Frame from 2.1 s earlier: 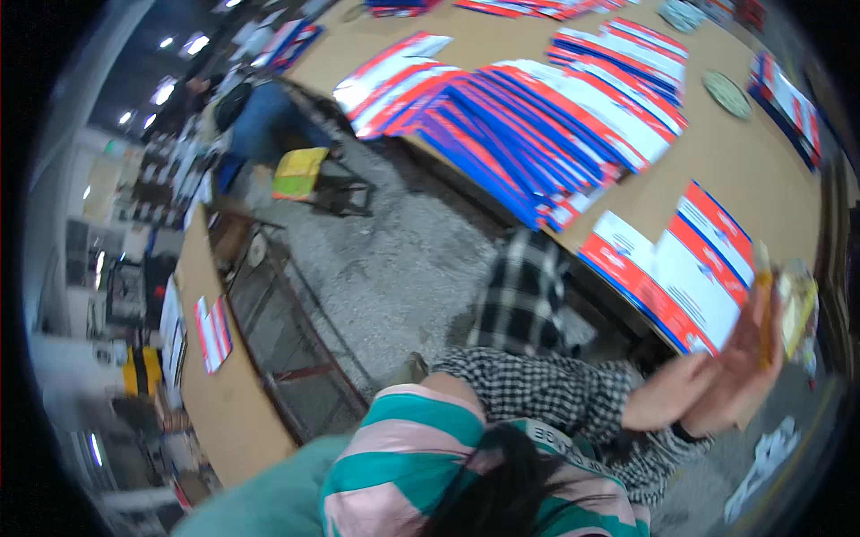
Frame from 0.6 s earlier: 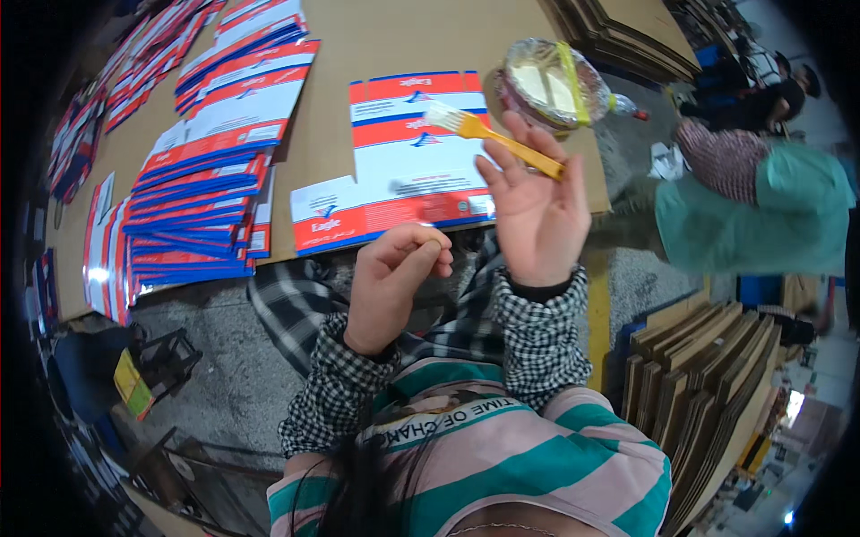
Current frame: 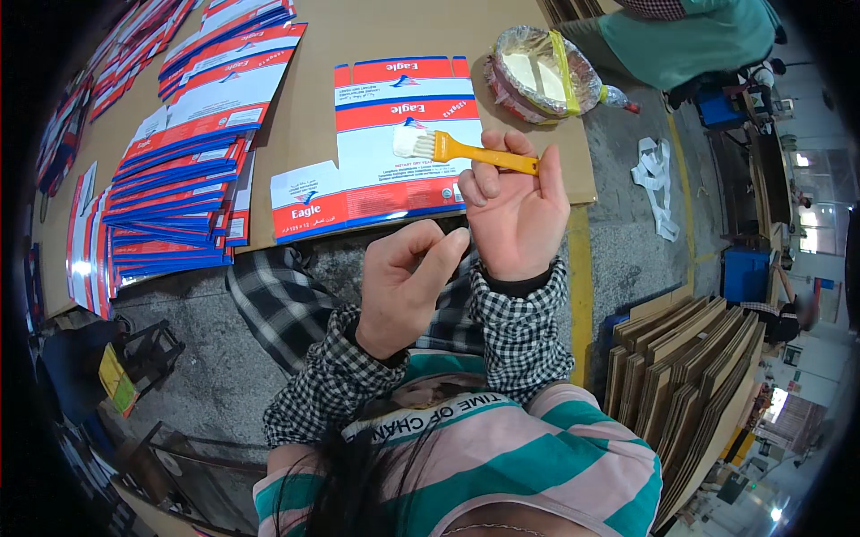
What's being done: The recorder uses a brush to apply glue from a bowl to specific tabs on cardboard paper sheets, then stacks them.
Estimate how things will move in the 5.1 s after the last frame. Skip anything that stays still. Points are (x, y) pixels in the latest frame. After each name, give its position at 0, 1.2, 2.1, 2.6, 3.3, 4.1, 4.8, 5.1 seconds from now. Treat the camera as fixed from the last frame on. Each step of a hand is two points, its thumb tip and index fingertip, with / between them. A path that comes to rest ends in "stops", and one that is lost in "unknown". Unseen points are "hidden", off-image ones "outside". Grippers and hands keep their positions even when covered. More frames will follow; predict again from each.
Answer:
yellow glue brush: (470, 152) (450, 165) (455, 148) (442, 159) (445, 159) (440, 154) stops
left hand: (458, 249)/(450, 268) (431, 201)/(452, 212) (446, 211)/(463, 208) (427, 208)/(451, 202) (441, 209)/(458, 207) (443, 200)/(463, 202) (430, 203)/(440, 215) (424, 201)/(436, 214)
right hand: (561, 151)/(522, 130) (550, 171)/(485, 152) (561, 168)/(485, 140) (534, 178)/(461, 158) (535, 178)/(463, 156) (527, 174)/(464, 150) (517, 178)/(457, 152) (523, 174)/(457, 149)

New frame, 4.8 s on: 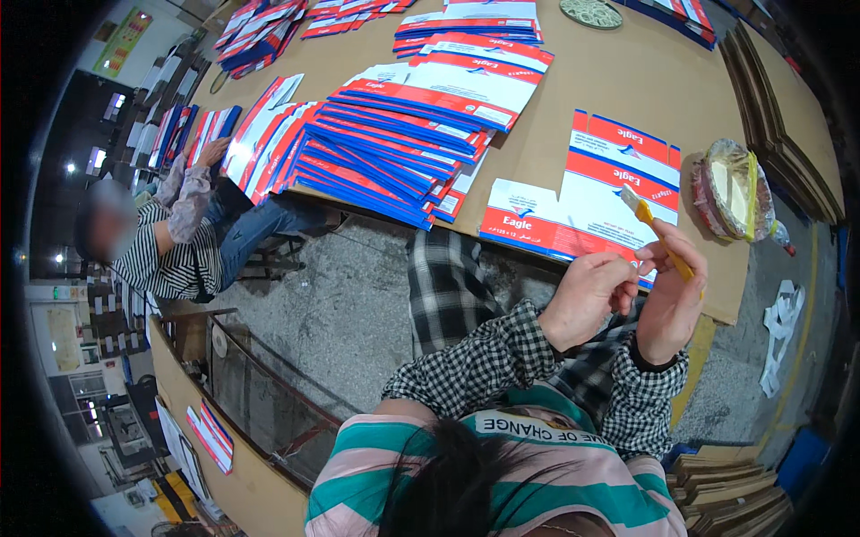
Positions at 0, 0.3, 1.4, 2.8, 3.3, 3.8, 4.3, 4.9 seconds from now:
yellow glue brush: (656, 231) (661, 228) (662, 227) (726, 242) (735, 233) (711, 134) (675, 94) (674, 100)
red, white and blue Eagle carton sheet: (477, 81) (477, 81) (477, 81) (477, 81) (477, 81) (492, 103) (482, 123) (482, 125)
left hand: (631, 266)/(634, 279) (628, 262)/(631, 276) (633, 266)/(641, 275) (493, 278)/(474, 257) (483, 113)/(464, 86) (451, 39)/(424, 41) (435, 60)/(407, 64) (415, 31)/(389, 41)
right hand: (706, 276)/(672, 236) (711, 275)/(674, 235) (713, 274)/(680, 235) (758, 289)/(740, 248) (768, 273)/(749, 231) (750, 157)/(723, 135) (718, 110)/(688, 92) (714, 113)/(684, 97)

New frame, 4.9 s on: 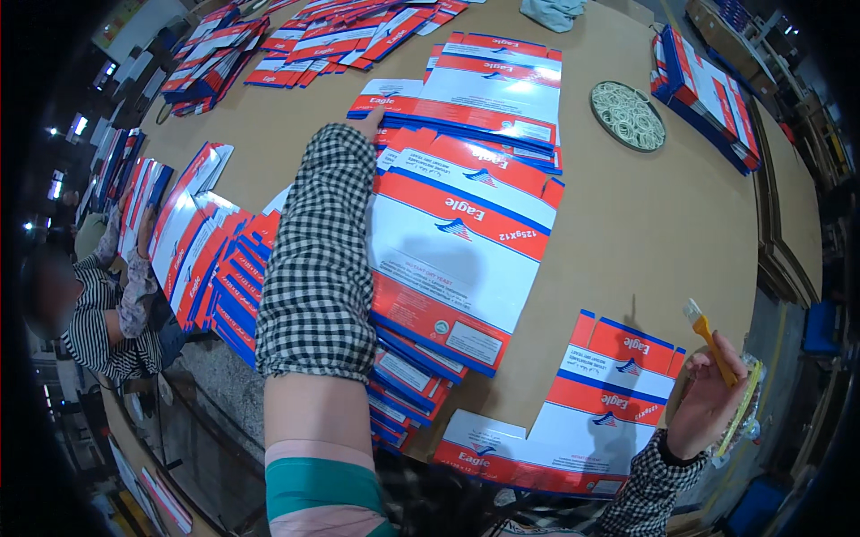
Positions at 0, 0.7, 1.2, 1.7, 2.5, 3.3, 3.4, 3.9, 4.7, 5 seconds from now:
yellow glue brush: (712, 344) (702, 342) (706, 348) (706, 341) (714, 358) (722, 381) (720, 383) (718, 388) (714, 386) (721, 374)
red, white and blue Eagle carton sheet: (450, 255) (439, 264) (439, 281) (464, 249) (482, 244) (476, 265) (477, 269) (479, 262) (477, 280) (477, 280)
left hand: (380, 107)/(345, 112) (397, 172)/(356, 166) (404, 190)/(374, 176) (371, 97)/(346, 107) (428, 179)/(406, 161) (357, 257)/(312, 213) (356, 249)/(317, 205) (352, 199)/(331, 174) (350, 238)/(363, 199) (373, 198)/(378, 176)
right hand: (747, 383)/(726, 348) (743, 381)/(721, 346) (745, 388)/(722, 352) (744, 378)/(721, 346) (750, 399)/(731, 356) (755, 418)/(739, 376) (755, 421)/(739, 378) (752, 429)/(736, 386) (748, 427)/(731, 390) (756, 414)/(739, 377)

